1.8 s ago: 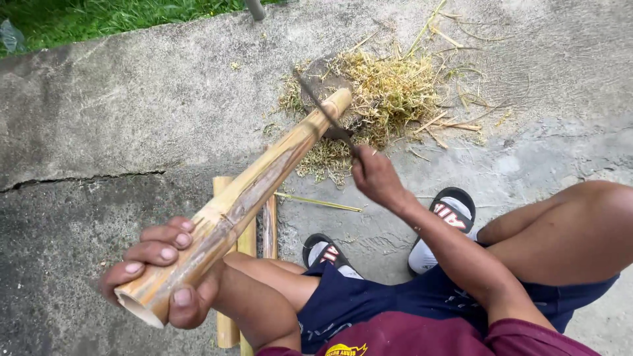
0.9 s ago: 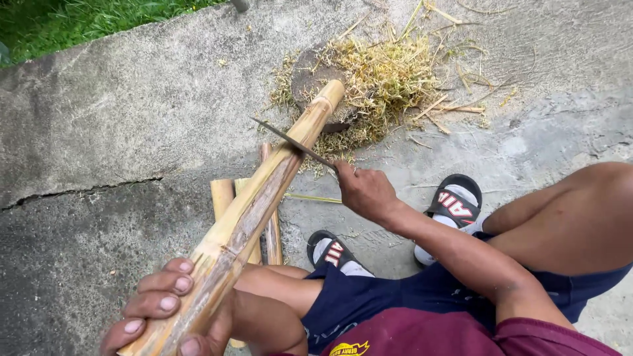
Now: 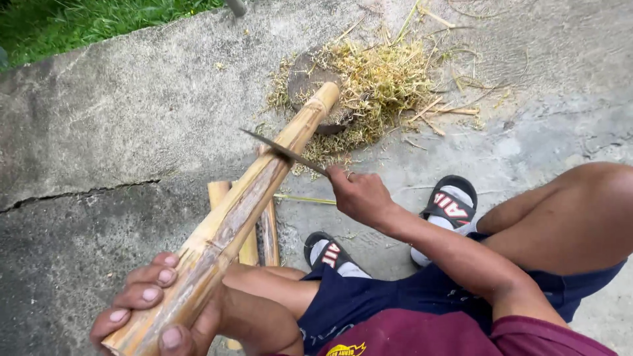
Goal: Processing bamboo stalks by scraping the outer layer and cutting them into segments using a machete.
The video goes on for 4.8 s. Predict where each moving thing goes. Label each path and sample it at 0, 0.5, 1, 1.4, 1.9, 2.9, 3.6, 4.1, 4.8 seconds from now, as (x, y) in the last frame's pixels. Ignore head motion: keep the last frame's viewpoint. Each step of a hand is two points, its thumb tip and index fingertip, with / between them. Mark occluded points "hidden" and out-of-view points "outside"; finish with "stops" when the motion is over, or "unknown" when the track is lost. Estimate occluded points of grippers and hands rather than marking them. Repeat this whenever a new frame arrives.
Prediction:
long bamboo pole: (242, 206) (247, 198) (242, 205) (239, 207) (236, 214) (255, 191) (265, 191) (265, 190) (261, 194)
machete: (291, 156) (297, 146) (333, 112) (308, 137) (305, 143) (282, 176) (280, 178) (282, 183) (287, 155)
left hand: (161, 327)/(120, 318) (173, 314)/(132, 310) (164, 317)/(119, 313) (161, 308)/(117, 306) (165, 306)/(115, 308) (232, 261)/(187, 255) (262, 266)/(216, 260) (255, 262)/(213, 256) (246, 267)/(203, 263)
right hand: (337, 182)/(332, 171) (341, 172)/(340, 164) (361, 144)/(363, 144) (341, 168)/(336, 159) (341, 176)/(339, 171) (326, 204)/(317, 182) (332, 197)/(325, 186) (336, 200)/(331, 186) (331, 181)/(325, 170)

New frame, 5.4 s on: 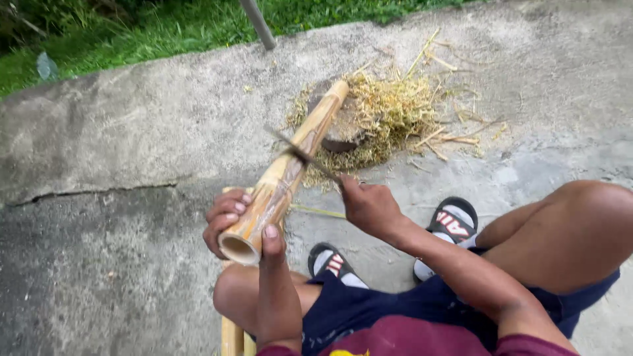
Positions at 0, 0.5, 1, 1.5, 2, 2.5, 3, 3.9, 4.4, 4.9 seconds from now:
long bamboo pole: (289, 168) (288, 166) (278, 167) (252, 141) (263, 138) (273, 140) stops
machete: (308, 159) (322, 139) (298, 181) (328, 148) (258, 171) (277, 159) (278, 156) (281, 167) (281, 166) (264, 170)
left hand: (266, 226)/(228, 222) (264, 222)/(228, 217) (254, 214)/(215, 209) (246, 157)/(212, 153) (264, 176)/(227, 162) (271, 183)/(242, 177) (264, 182)/(237, 175) (262, 184)/(235, 173) (267, 182)/(238, 173) (263, 183)/(235, 177)
right hand: (347, 188)/(347, 183) (351, 183)/(344, 173) (331, 216)/(327, 202) (349, 186)/(345, 165) (309, 198)/(309, 184) (314, 187)/(316, 177) (312, 192)/(315, 182) (312, 194)/(316, 185) (313, 196)/(317, 188) (308, 202)/(310, 192)

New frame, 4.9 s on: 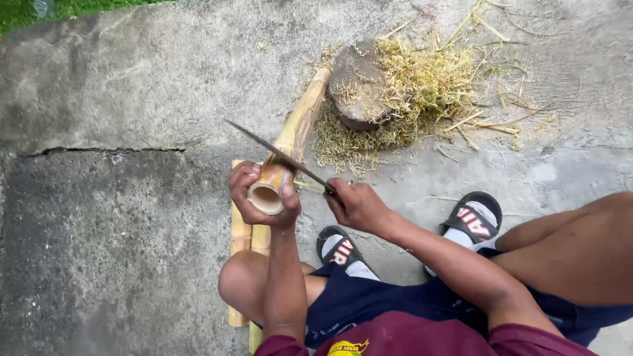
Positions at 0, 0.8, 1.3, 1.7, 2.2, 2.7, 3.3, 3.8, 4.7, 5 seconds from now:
long bamboo pole: (294, 138) (293, 136) (292, 139) (285, 135) (288, 143) (286, 142) (282, 144) (281, 142) (277, 141) (274, 144)
machete: (287, 160) (300, 159) (295, 157) (281, 150) (317, 135) (315, 131) (305, 145) (306, 146) (323, 130) (328, 119)
left hand: (285, 185)/(256, 176) (277, 182)/(251, 175) (277, 183)/(251, 178) (254, 178)/(234, 170) (262, 188)/(240, 179) (262, 185)/(238, 177) (262, 188)/(240, 176) (257, 183)/(235, 171) (245, 179)/(223, 167) (241, 180)/(221, 170)
right hand: (331, 198)/(334, 187) (332, 187)/(337, 180) (332, 191)/(335, 182) (328, 190)/(331, 182) (337, 179)/(342, 173) (337, 174)/(342, 169) (337, 177)/(342, 170) (336, 177)/(342, 170) (341, 159)/(349, 158) (344, 153)/(351, 150)

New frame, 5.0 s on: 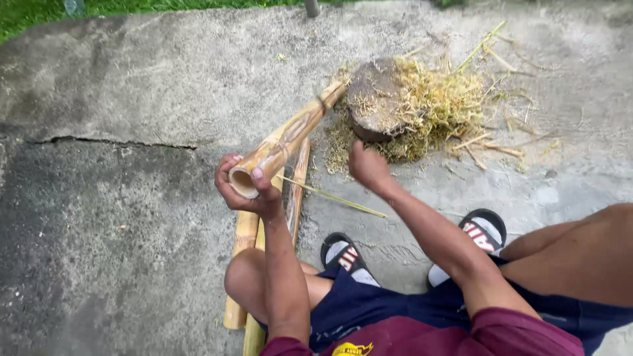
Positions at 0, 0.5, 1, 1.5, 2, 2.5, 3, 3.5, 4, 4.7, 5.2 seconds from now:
long bamboo pole: (288, 138) (272, 164) (269, 160) stops
machete: (336, 121) (343, 143) (307, 150) (344, 143) (302, 163) (334, 151) (318, 161) (297, 183) (307, 169) (315, 164) (332, 158)
left hand: (255, 172)/(235, 162) (215, 196)/(197, 183) (215, 194)/(193, 178) (214, 198)/(191, 178) (205, 193)/(187, 181) (208, 188)/(192, 180) (215, 187)/(196, 182) (210, 186)/(194, 181) (213, 184)/(197, 179) (206, 182)/(193, 180) (204, 186)/(189, 183)
right hand: (350, 155)/(357, 152) (364, 167)/(370, 162) (344, 187)/(349, 183) (357, 175)/(360, 177) (341, 188)/(345, 183) (346, 186)/(351, 182) (339, 197)/(343, 190) (337, 209)/(339, 201) (342, 210)/(346, 204) (345, 204)/(349, 198) (351, 202)/(355, 198)

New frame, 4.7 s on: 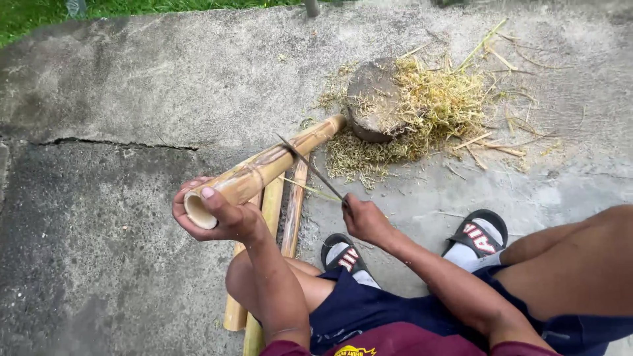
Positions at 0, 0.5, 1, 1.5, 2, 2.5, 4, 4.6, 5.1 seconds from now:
long bamboo pole: (266, 166) (265, 166) (265, 168) (265, 169) (265, 170) (263, 173) (264, 169) (269, 172) (284, 147)
machete: (314, 171) (330, 166) (328, 165) (314, 169) (324, 167) (331, 166) (317, 175) (331, 180) (369, 145)
left hand: (204, 191)/(192, 189) (203, 195)/(188, 191) (199, 195)/(184, 192) (201, 195)/(189, 193) (201, 201)/(189, 196) (197, 204)/(185, 198) (214, 192)/(195, 182) (230, 187)/(209, 175) (289, 131)/(250, 129)
right hand: (343, 211)/(347, 205) (349, 209)/(353, 205) (350, 197)/(354, 193) (347, 199)/(350, 195) (353, 199)/(356, 198) (354, 197)/(359, 196) (348, 208)/(354, 204) (351, 218)/(358, 215) (373, 192)/(378, 193)

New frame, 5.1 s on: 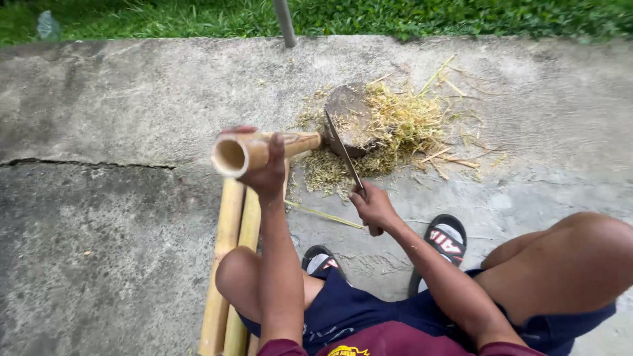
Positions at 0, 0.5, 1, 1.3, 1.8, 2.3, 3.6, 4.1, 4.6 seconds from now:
long bamboo pole: (272, 148) (346, 163) (247, 129) (238, 153) (225, 150) (222, 145) (225, 162) (229, 156) (225, 144)
machete: (344, 153) (404, 101) (418, 150) (373, 127) (329, 135) (355, 147) (351, 155) (322, 147) (331, 133)
left hand: (277, 133)/(240, 131) (329, 140)/(321, 130) (248, 117)/(218, 129) (286, 126)/(263, 122) (256, 126)/(237, 126) (259, 128)/(238, 123) (264, 134)/(242, 130) (266, 128)/(247, 129) (263, 122)/(253, 125)
right hand: (350, 197)/(354, 198) (407, 153)/(389, 149) (411, 164)/(419, 152) (383, 171)/(387, 151) (352, 167)/(356, 167) (357, 165)/(355, 172) (363, 168)/(366, 175) (353, 172)/(356, 173) (357, 172)/(357, 179)

